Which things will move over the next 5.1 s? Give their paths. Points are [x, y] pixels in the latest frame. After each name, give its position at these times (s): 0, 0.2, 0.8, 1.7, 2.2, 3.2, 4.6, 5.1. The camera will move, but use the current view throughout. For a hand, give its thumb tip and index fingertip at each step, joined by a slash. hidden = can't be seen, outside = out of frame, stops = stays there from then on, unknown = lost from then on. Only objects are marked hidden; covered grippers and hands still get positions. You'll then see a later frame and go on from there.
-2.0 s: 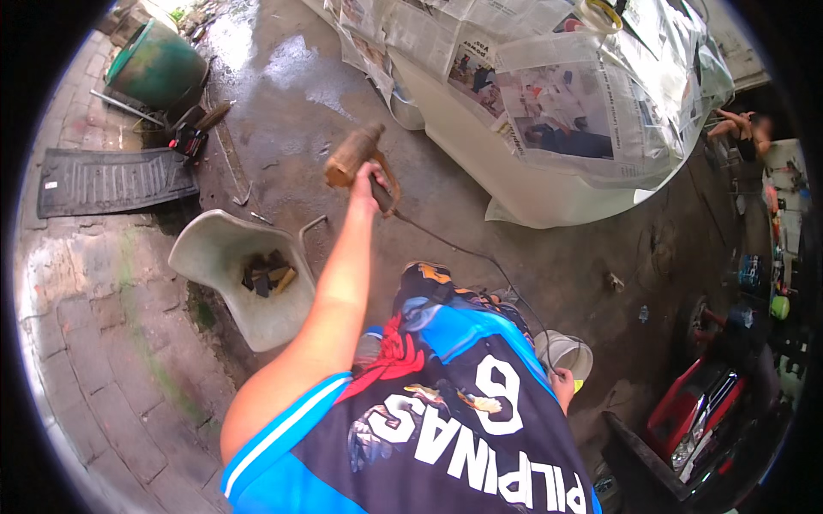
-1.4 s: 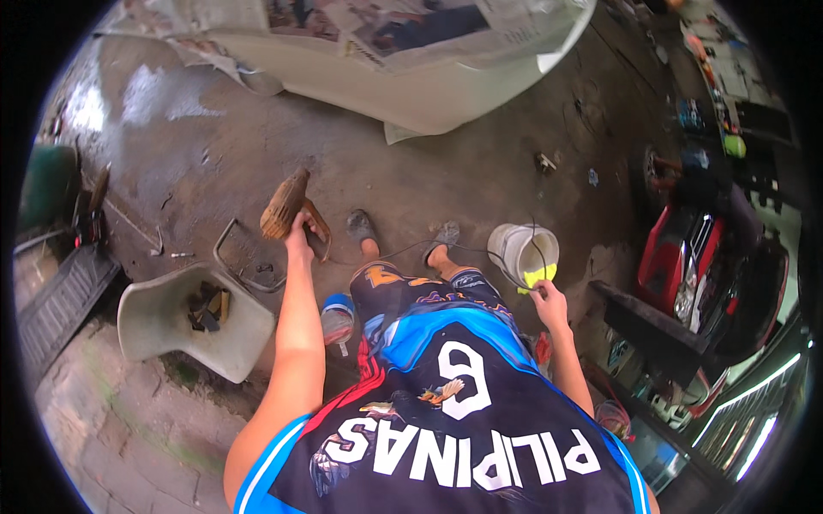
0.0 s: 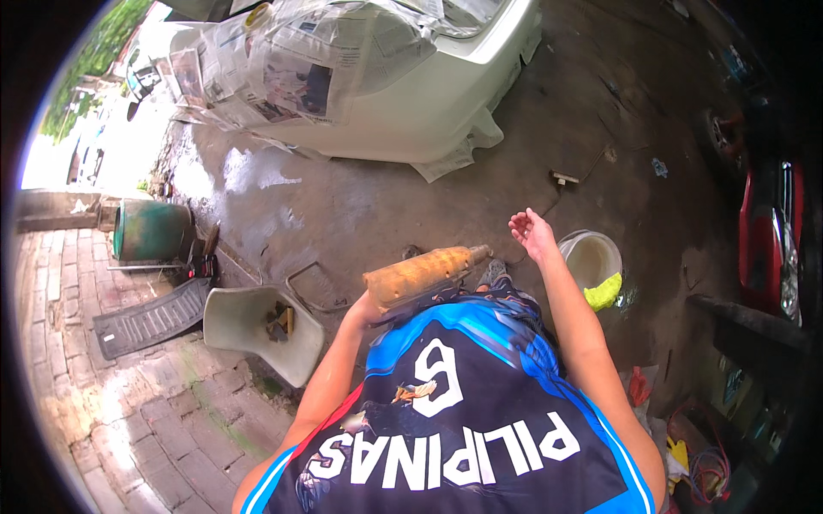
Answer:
orange heat gun: [422, 275] [434, 272] [423, 144] [334, 185] [264, 202] [264, 209] [440, 231] [504, 179]
black power cord: [547, 211] [548, 208] [515, 263] [470, 235] [434, 238] [483, 238] stops
left hand: [406, 312]/[407, 292] [414, 307]/[416, 286] [452, 172]/[441, 171] [367, 199]/[362, 202] [284, 208]/[282, 213] [274, 206]/[276, 209] [456, 244]/[452, 243] [513, 196]/[506, 180]
right hand: [528, 208]/[518, 215] [521, 204]/[515, 213] [556, 297]/[556, 310] [562, 314]/[559, 321] [538, 303]/[537, 310] [505, 333]/[503, 342] [490, 320]/[510, 316] [489, 327]/[501, 324]

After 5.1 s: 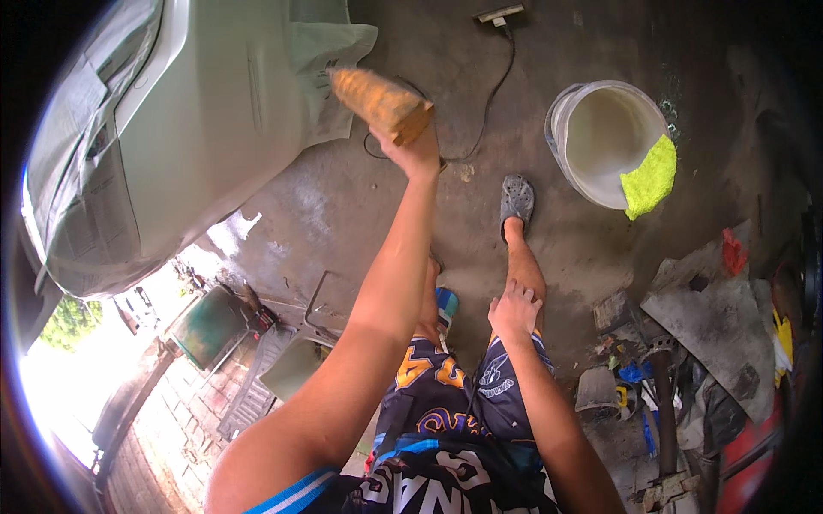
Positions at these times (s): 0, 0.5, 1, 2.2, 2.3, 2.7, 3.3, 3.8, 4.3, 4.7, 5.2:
orange heat gun: [382, 105] [383, 195] [400, 69] [332, 235] [333, 257] [322, 264] [244, 320] [242, 343] [225, 342] [213, 339] [261, 341]
black power cord: [473, 144] [473, 144] [473, 144] [473, 144] [473, 144] [473, 144] [350, 305] [395, 311] [393, 269] [406, 305] [385, 289]
left hand: [416, 115]/[384, 106] [409, 195]/[384, 199] [435, 83]/[409, 72] [372, 237]/[362, 221] [369, 258]/[365, 256] [346, 270]/[348, 273] [249, 314]/[256, 315] [257, 352]/[261, 352] [234, 345]/[241, 343] [220, 338]/[226, 338] [275, 352]/[267, 342]
right hand: [499, 302]/[515, 286] [495, 301]/[510, 288] [496, 302]/[511, 291] [499, 295]/[513, 283] [501, 293]/[515, 281] [499, 297]/[515, 272] [396, 295]/[396, 290] [418, 290]/[413, 286] [466, 282]/[479, 275] [474, 305]/[489, 293] [476, 288]/[485, 295]

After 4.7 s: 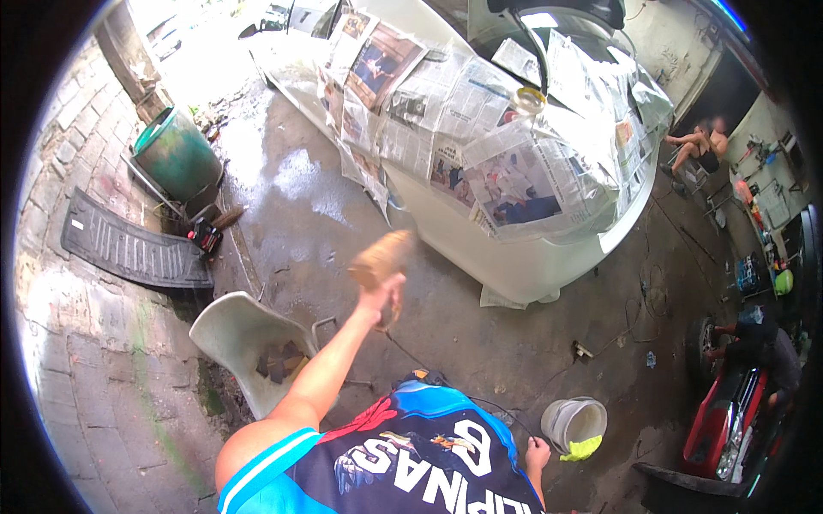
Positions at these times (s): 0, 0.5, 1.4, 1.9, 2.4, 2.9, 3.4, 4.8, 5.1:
orange heat gun: [382, 261] [428, 333] [471, 366] [378, 287] [501, 361] [412, 365] [398, 383] [404, 383] [429, 356]
black power cord: [508, 414] [506, 397] [506, 410] [499, 413] [514, 401] [480, 383] stops
roll of masking tape: [529, 99] [529, 99] [529, 99] [529, 99] [529, 99] [529, 99] [536, 106] [302, 389] [302, 389]
left hand: [402, 278]/[397, 283] [428, 351]/[428, 338] [450, 385]/[457, 376] [400, 303]/[395, 305] [497, 381]/[499, 368] [435, 377]/[431, 378] [415, 397]/[404, 387] [411, 403]/[400, 394] [429, 383]/[430, 362]
right hand: [531, 437]/[535, 437] [530, 432]/[526, 439] [518, 442]/[517, 444] [522, 449]/[521, 450] [547, 434]/[546, 434] [574, 297]/[574, 292] [532, 104]/[529, 90] [422, 303]/[418, 300] [567, 342]/[562, 347]

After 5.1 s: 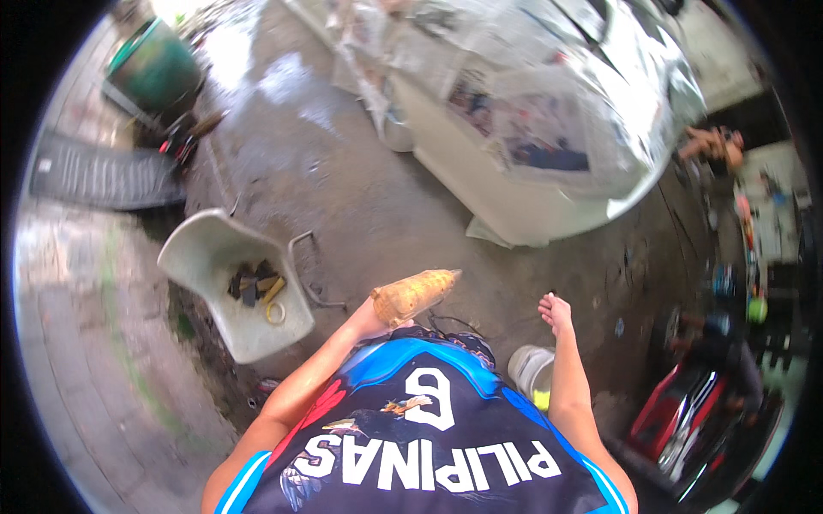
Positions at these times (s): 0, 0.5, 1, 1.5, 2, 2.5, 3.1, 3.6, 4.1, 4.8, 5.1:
orange heat gun: [414, 296] [522, 353] [554, 335] [474, 262] [396, 186] [329, 141] [441, 276] [558, 280] [622, 272] [668, 248] [661, 262]
black power cord: [450, 320] [459, 325] [467, 330] [476, 335] [515, 361] [508, 311] [550, 351] [619, 317] [676, 265] stops
left hand: [412, 325]/[415, 302] [508, 385]/[511, 361] [553, 366]/[549, 348] [494, 287]/[486, 293] [407, 215]/[402, 219] [344, 151]/[340, 156] [428, 295]/[435, 286] [552, 302]/[548, 302] [618, 299]/[613, 299] [669, 264]/[669, 258] [660, 270]/[659, 276]
right hand: [549, 295]/[543, 298] [560, 294]/[551, 298] [568, 283]/[558, 280] [521, 355]/[512, 360] [569, 368]/[569, 377] [597, 339]/[594, 350] [625, 345]/[619, 342] [679, 321]/[677, 318] [728, 278]/[728, 275] [723, 257]/[720, 255] [715, 249]/[714, 248]

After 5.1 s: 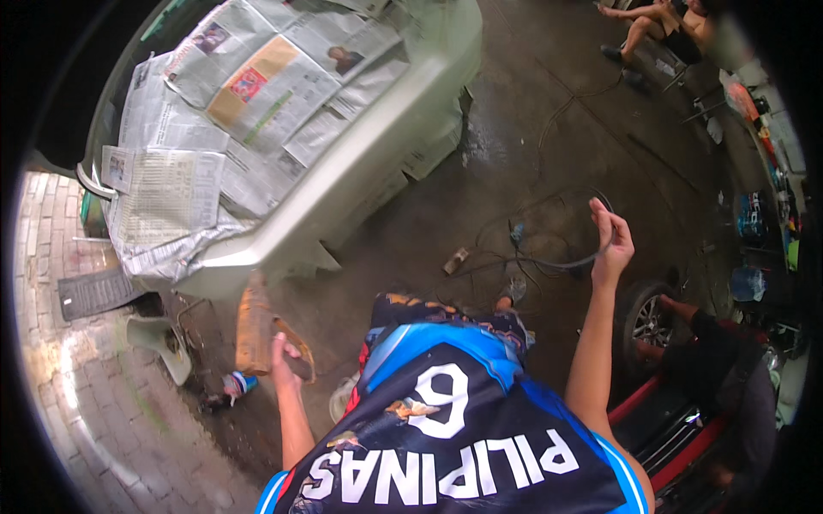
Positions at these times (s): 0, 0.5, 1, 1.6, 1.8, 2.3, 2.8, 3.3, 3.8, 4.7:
orange heat gun: [257, 328] [291, 405] [406, 243] [418, 223] [345, 290] [351, 298] [462, 164] [550, 93] [486, 182] [490, 109]
black power cord: [559, 265] [626, 235] [661, 170] [626, 194] [605, 195] [595, 179] [626, 147] [638, 158] [613, 159] [574, 170]
white power strip: [455, 262] [455, 262] [632, 222] [529, 227] [529, 227] [529, 227] [529, 227] [529, 227] hidden hidden
left hand: [279, 334]/[281, 342] [299, 384]/[309, 391] [435, 241]/[430, 247] [441, 228]/[440, 233] [363, 284]/[365, 289] [369, 292]/[370, 296] [484, 169]/[470, 175] [569, 106]/[561, 110] [508, 177]/[504, 185] [520, 115]/[511, 120]
right hand: [604, 215]/[601, 212] [626, 176]/[622, 171] [673, 191]/[673, 183] [646, 167]/[645, 165] [620, 171]/[622, 170] [615, 148]/[605, 134] [646, 136]/[642, 131] [656, 161]/[653, 158] [633, 160]/[630, 158] [633, 173]/[633, 172]

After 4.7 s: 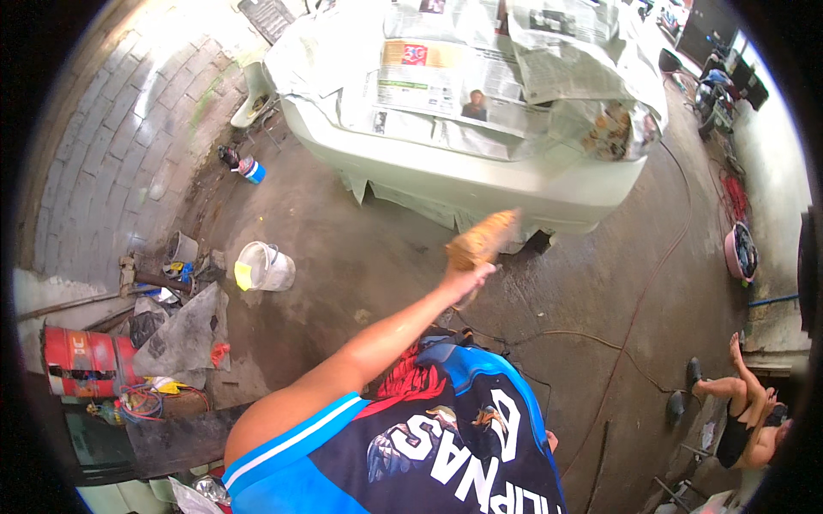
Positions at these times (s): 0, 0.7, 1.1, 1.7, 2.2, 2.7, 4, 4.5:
orange heat gun: [484, 240] [263, 144] [374, 193] [458, 194] [272, 151] [371, 189] [602, 247] [687, 248]
black power cord: [514, 366] [447, 320] [487, 363] [494, 363] [487, 340] [497, 362] [651, 349] [701, 332]
left hand: [492, 270]/[486, 265] [282, 153]/[277, 157] [388, 213]/[382, 214] [466, 224]/[463, 229] [291, 160]/[288, 161] [385, 208]/[382, 209] [618, 269]/[609, 271] [691, 276]/[684, 277]
right hand: [538, 430]/[540, 429] [501, 375]/[501, 369] [503, 393]/[506, 389] [507, 412]/[510, 410] [511, 384]/[514, 380] [502, 406]/[505, 403] [658, 366]/[660, 365] [714, 338]/[715, 335]

